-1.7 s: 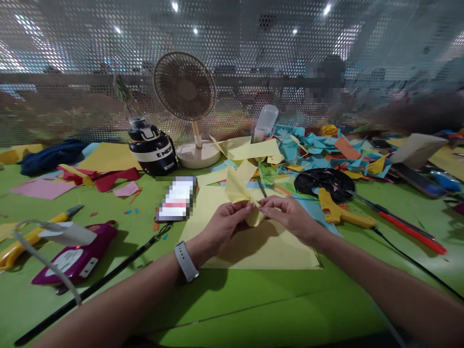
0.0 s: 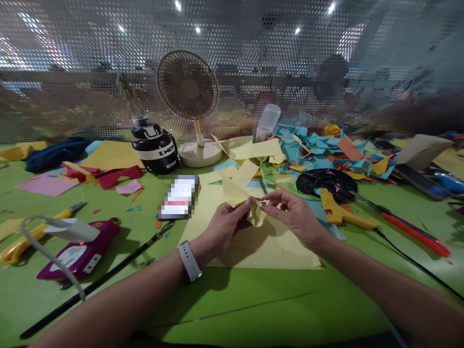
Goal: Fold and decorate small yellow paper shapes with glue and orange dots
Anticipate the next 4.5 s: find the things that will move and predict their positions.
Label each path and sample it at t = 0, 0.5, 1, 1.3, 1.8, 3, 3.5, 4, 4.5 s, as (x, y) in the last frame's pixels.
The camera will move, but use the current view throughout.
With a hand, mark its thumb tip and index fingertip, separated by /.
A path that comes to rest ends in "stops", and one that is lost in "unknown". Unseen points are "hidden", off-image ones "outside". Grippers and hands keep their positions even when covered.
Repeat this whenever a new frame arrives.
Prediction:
left hand: (258, 200)/(258, 204) (261, 209)/(261, 203) (261, 208)/(262, 202) (260, 207)/(260, 204) (260, 208)/(260, 205) (260, 207)/(260, 204) (257, 206)/(256, 203) stops
right hand: (262, 207)/(263, 201) (262, 207)/(262, 198) (262, 208)/(263, 197) (262, 208)/(262, 198) (262, 208)/(262, 198) (262, 209)/(261, 198) (263, 201)/(260, 198) (257, 209)/(259, 222) (257, 214)/(260, 223)

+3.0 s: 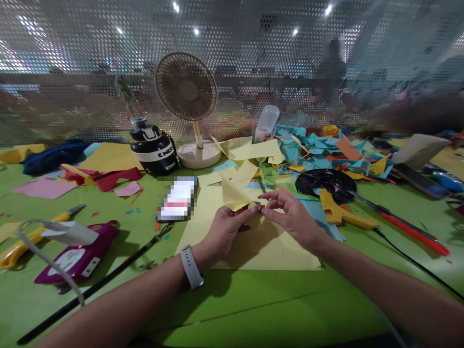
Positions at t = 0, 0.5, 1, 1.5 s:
right hand: (262, 210)/(261, 199) (262, 202)/(259, 199) (256, 211)/(258, 223) (256, 215)/(260, 224)

